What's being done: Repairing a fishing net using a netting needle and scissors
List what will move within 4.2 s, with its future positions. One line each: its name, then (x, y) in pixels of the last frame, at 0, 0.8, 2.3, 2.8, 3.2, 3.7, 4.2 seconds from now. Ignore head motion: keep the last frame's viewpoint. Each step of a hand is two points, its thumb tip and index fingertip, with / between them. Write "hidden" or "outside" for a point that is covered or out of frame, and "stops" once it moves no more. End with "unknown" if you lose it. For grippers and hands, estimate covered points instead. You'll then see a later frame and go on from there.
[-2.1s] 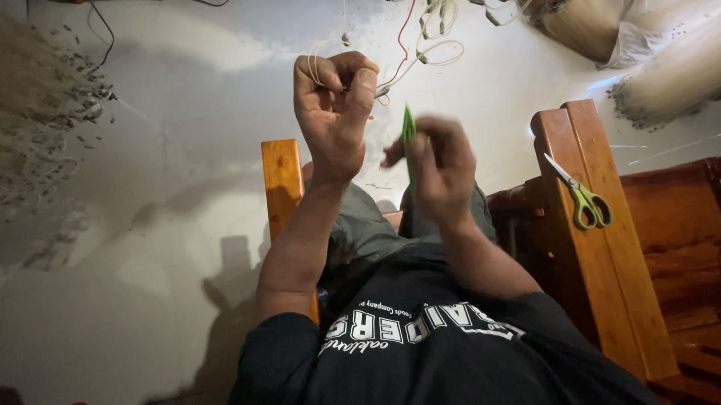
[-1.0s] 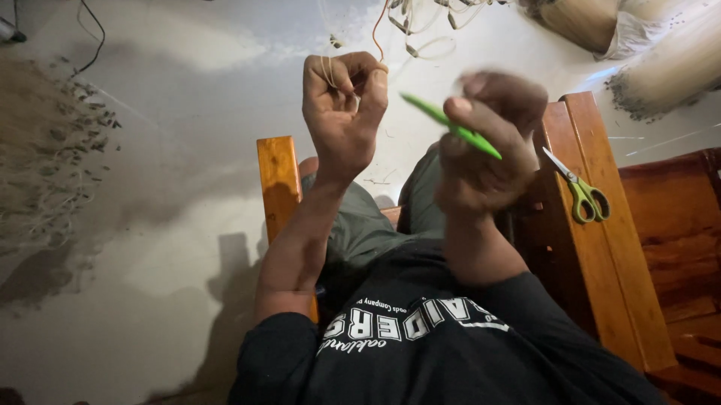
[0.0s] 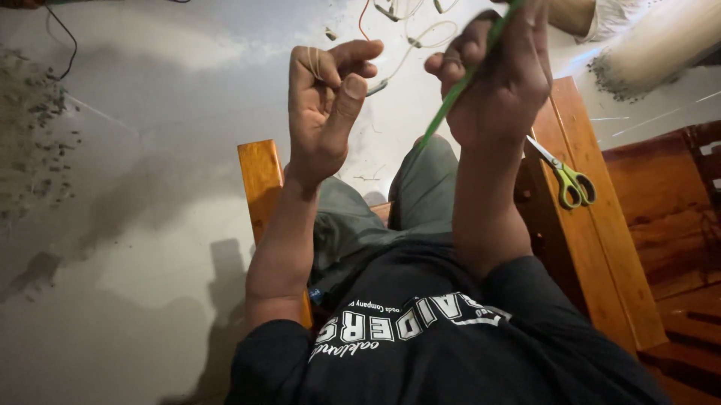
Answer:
green netting needle: (467, 77) (481, 44) (466, 65) (411, 96) (396, 97) (452, 63) (418, 24)
fishing net with weighted cord: (376, 88) (337, 79) (368, 85) (361, 75) (363, 86) (365, 81) (331, 95)
left hand: (356, 81)/(336, 83) (328, 67)/(290, 79) (373, 94)/(339, 92) (360, 88)/(335, 90) (369, 105)/(350, 104) (401, 131)/(351, 96) (314, 76)/(273, 94)
right hand: (524, 16)/(509, 2) outside (547, 33)/(422, 68) (478, 46)/(372, 104) (423, 68)/(372, 109) outside/(412, 30) (437, 17)/(403, 33)

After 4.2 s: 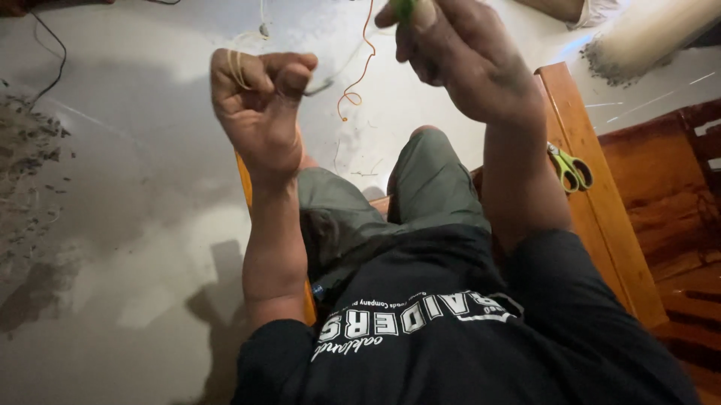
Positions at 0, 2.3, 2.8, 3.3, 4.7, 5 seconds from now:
green netting needle: (403, 11) hidden hidden (465, 31) (412, 36) (408, 42)
fishing net with weighted cord: (320, 87) (294, 64) (295, 65) (317, 47) (347, 71) (348, 76)
left hand: (301, 68)/(262, 88) (268, 39)/(242, 52) (274, 40)/(246, 58) (317, 54)/(286, 65) (308, 47)/(307, 55) (323, 52)/(310, 60)

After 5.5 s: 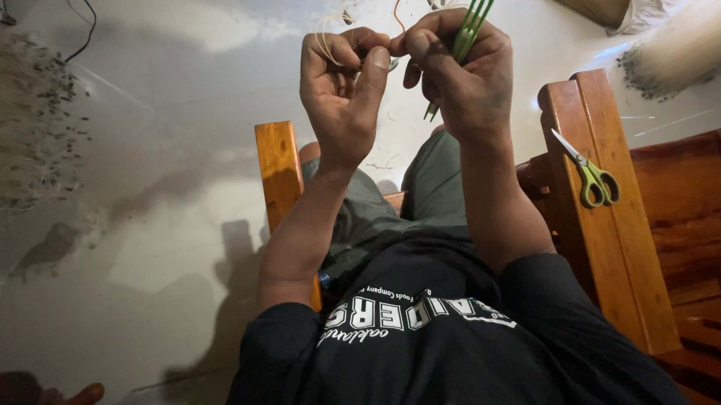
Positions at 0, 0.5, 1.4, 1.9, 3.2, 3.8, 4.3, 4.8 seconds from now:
green netting needle: (461, 49) (462, 51) (451, 46) (411, 49) (469, 106) (693, 27) (561, 89) (672, 145)
fishing net with weighted cord: (392, 65) (392, 63) (391, 67) (397, 70) (486, 59) (505, 53) (478, 56) (445, 59)
left hand: (377, 56)/(355, 63) (379, 57)/(354, 69) (374, 57)/(344, 70) (381, 61)/(347, 65) (466, 56)/(437, 69) (494, 65)/(471, 84) (465, 60)/(441, 78) (440, 61)/(418, 80)
right hand: (412, 36)/(410, 44) (412, 34)/(408, 41) (487, 49)/(424, 19) (427, 44)/(418, 56) (482, 117)/(466, 105) (653, 46)/(649, 22) (535, 100)/(555, 65) (690, 156)/(693, 115)

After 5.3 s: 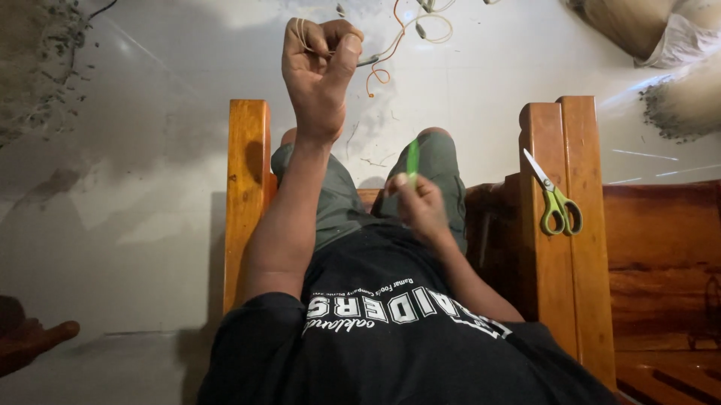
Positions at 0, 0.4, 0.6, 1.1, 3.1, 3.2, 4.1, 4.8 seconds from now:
green netting needle: (412, 166) (379, 186) (375, 172) (477, 84) hidden hidden hidden hidden
fishing net with weighted cord: (368, 61) (369, 64) (371, 69) (372, 58) (369, 61) (354, 52) (383, 54) (355, 58)
left hand: (350, 44)/(322, 55) (353, 50)/(324, 59) (354, 56)/(327, 64) (361, 67)/(342, 74) (369, 36)/(332, 51) (348, 28)/(313, 44) (392, 24)/(342, 33) (346, 24)/(304, 38)
right hand: (401, 177)/(391, 190) (369, 187)/(381, 206) (367, 179)/(383, 193) (461, 102)/(449, 98) unknown

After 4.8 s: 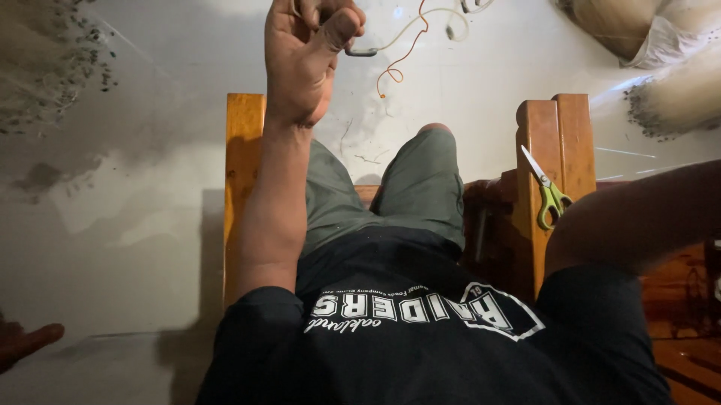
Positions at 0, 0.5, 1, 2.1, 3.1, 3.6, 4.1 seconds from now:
green netting needle: hidden hidden (572, 51) (530, 54) (500, 68) (514, 68) (503, 87)
fishing net with weighted cord: (362, 52) (364, 53) (436, 43) (443, 76) (446, 80) (442, 75) (440, 72)
left hand: (355, 16)/(310, 30) (354, 20)/(310, 35) (443, 53)/(412, 61) (451, 58)/(406, 61) (422, 60)/(403, 67) (428, 71)/(407, 74) (426, 75)/(400, 81)

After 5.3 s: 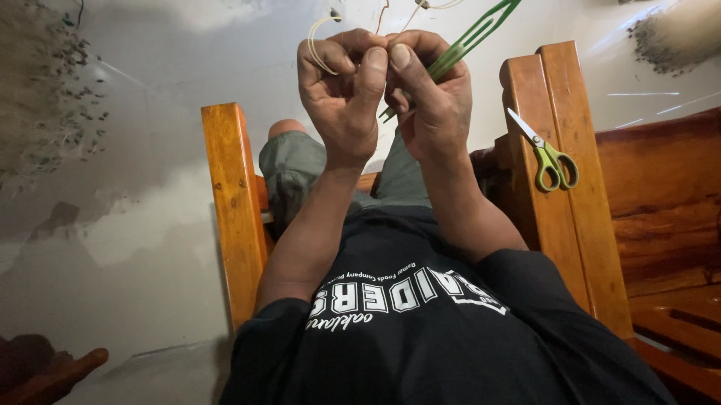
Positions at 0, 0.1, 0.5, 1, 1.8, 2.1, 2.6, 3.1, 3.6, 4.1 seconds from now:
green netting needle: (453, 56) (455, 55) (431, 23) (394, 30) (406, 4) outside (346, 156) (385, 83) (520, 1) (559, 112)
fishing net with weighted cord: (389, 40) (388, 39) (379, 47) (383, 49) (405, 28) (400, 4) (396, 25) (395, 32) (379, 28) (347, 25)
left hand: (373, 56)/(345, 72) (373, 56)/(343, 74) (355, 53)/(319, 60) (363, 46)/(325, 53) (401, 39)/(360, 47) (416, 28)/(379, 37) (359, 23)/(328, 34) (355, 30)/(323, 40) (363, 25)/(334, 40) (332, 14)/(299, 27)
right hand: (398, 51)/(392, 50) (397, 53)/(392, 50) (456, 31)/outside (411, 32)/(402, 29) (431, 25)/outside (414, 2)/outside (370, 171)/(352, 157) (396, 100)/(386, 93) (497, 18)/(471, 0) (559, 115)/(562, 107)

